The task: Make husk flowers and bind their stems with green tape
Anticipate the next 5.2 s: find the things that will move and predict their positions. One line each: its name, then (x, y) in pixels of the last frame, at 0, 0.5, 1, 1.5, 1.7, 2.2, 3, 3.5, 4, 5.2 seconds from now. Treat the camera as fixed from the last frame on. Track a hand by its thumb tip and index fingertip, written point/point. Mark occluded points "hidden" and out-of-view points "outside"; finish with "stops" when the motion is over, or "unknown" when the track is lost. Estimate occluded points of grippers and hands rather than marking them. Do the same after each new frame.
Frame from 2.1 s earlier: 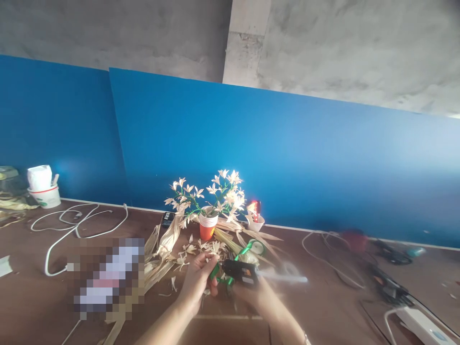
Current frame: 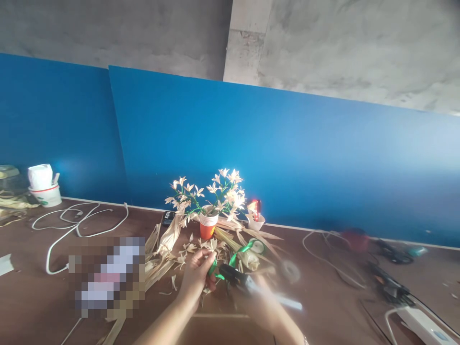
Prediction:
black hot glue gun: (239, 279) (288, 270) (291, 274) (296, 280) stops
husk flower with stem: (213, 249) (213, 249) (220, 254) stops
green tape: (234, 259) (234, 263) (237, 273) (227, 281) (228, 280) (227, 282) (223, 271) (226, 252) (242, 247) (225, 277)
left hand: (217, 251)/(215, 257) (217, 252)/(216, 257) (223, 259)/(221, 264) (220, 258)/(221, 263) (220, 259)/(222, 262) (222, 260)/(224, 259) (222, 265)/(217, 271) (224, 270)/(219, 274) (221, 268)/(221, 270) (223, 266)/(218, 273)
right hand: (233, 289)/(231, 292) (288, 281)/(283, 267) (245, 254)/(244, 264) (220, 263)/(225, 271) (221, 262)/(223, 266) (221, 263)/(222, 265) (226, 262)/(228, 266) (227, 263)/(228, 267) (225, 262)/(225, 266) (221, 258)/(226, 264)

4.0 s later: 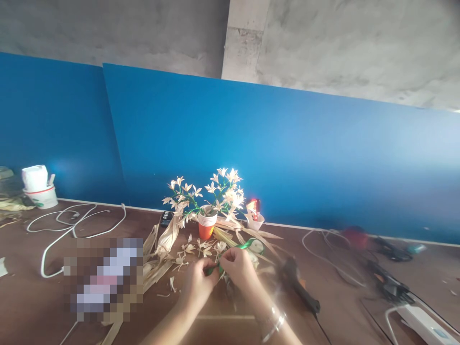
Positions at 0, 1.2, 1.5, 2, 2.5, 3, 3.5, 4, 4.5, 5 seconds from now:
green tape: (241, 247) (224, 277) (223, 270) (224, 271) (224, 269) (236, 248) (225, 276) (226, 279) (226, 279) (226, 275)
right hand: (224, 262)/(223, 266) (220, 258)/(225, 265) (220, 259)/(224, 266) (220, 259)/(225, 265) (220, 259)/(226, 265) (220, 259)/(225, 265) (219, 252)/(223, 260) (220, 252)/(223, 260) (220, 252)/(226, 260) (222, 257)/(231, 264)

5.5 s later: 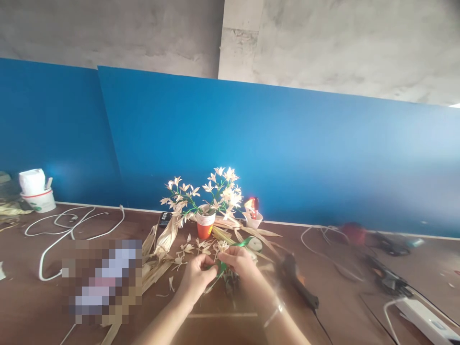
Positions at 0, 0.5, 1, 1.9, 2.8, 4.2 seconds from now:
green tape: (222, 268) (230, 247) (234, 245) (235, 245) (242, 244) (213, 255)
left hand: (219, 267)/(213, 271) (211, 270)/(216, 272) (211, 269)/(214, 273) (211, 270)/(216, 271) (210, 262)/(213, 265) (208, 260)/(210, 261)
right hand: (218, 255)/(225, 263) (216, 256)/(219, 264) (217, 257)/(220, 263) (216, 255)/(219, 263) (214, 250)/(216, 255) (221, 253)/(216, 255)

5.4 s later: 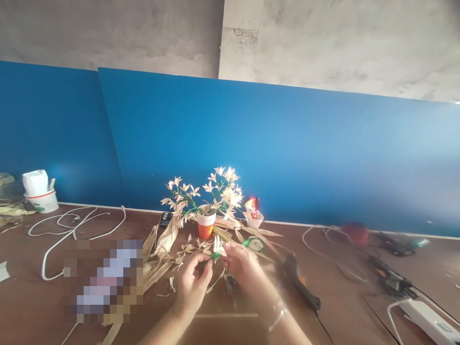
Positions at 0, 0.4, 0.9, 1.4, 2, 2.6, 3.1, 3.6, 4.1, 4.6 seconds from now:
husk flower with stem: (218, 250) (223, 254) (227, 259) (223, 252) (222, 248) (222, 249) (221, 250) (220, 251) stops
green tape: (216, 256) (221, 259) (224, 263) (220, 258) (222, 261) (223, 266) (224, 267) (224, 264) (226, 273) (226, 266)
left hand: (209, 262)/(210, 262) (214, 265)/(215, 267) (219, 268)/(219, 273) (217, 263)/(216, 267) (219, 263)/(215, 270) (220, 264)/(216, 271) (219, 265)/(216, 274) (223, 266)/(219, 273) (225, 268)/(220, 276) (224, 266)/(220, 270)
right hand: (226, 247)/(227, 252) (231, 239)/(226, 247) (230, 248)/(231, 251) (225, 250)/(224, 252) (219, 248)/(219, 254) (219, 252)/(222, 259) (219, 254)/(224, 261) (221, 253)/(225, 260) (222, 258)/(227, 265) (222, 252)/(227, 260)

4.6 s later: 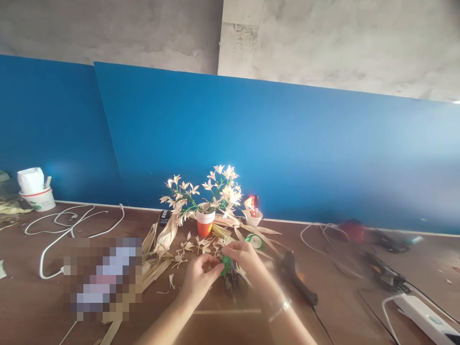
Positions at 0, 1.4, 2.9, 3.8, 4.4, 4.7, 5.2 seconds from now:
husk flower with stem: (219, 252) (207, 237) (209, 241) (203, 244) (206, 242) stops
green tape: (226, 264) (225, 245) (227, 242) (226, 251) stops
dark-handled scissors: (230, 281) hidden (220, 261) (222, 268) stops
left hand: (223, 263)/(219, 267) (205, 244)/(202, 246) (210, 249)/(212, 247) (215, 259)/(210, 264) stops
right hand: (221, 249)/(227, 258) (241, 284)/(241, 279) (221, 276)/(221, 262) (226, 288)/(223, 272) (229, 286)/(223, 271) (231, 285)/(224, 270) (229, 288)/(223, 274)

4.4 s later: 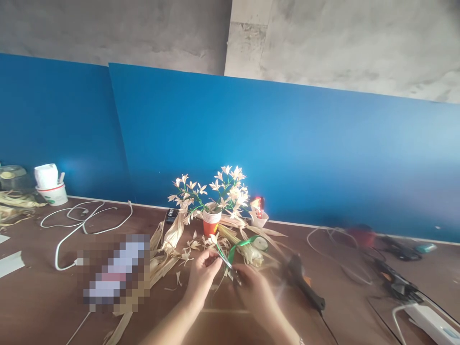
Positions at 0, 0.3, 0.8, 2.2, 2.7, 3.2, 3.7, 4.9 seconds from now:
husk flower with stem: (213, 241) (213, 241) (214, 242) (214, 247) (214, 247) (214, 251) (214, 253) (216, 258)
green tape: (233, 251) (233, 252) (233, 254) (235, 258) (236, 258) (237, 259) (237, 260) (243, 252)
left hand: (223, 259)/(222, 260) (223, 257)/(222, 261) (224, 259)/(221, 264) (224, 264)/(220, 266) (224, 266)/(221, 267) (225, 268)/(224, 269) (225, 271)/(225, 272) (224, 271)/(225, 259)
right hand: (235, 286)/(229, 271) (237, 285)/(230, 270) (235, 288)/(229, 274) (237, 290)/(230, 283) (238, 291)/(229, 282) (236, 291)/(228, 280) (236, 292)/(229, 283) (245, 287)/(233, 270)

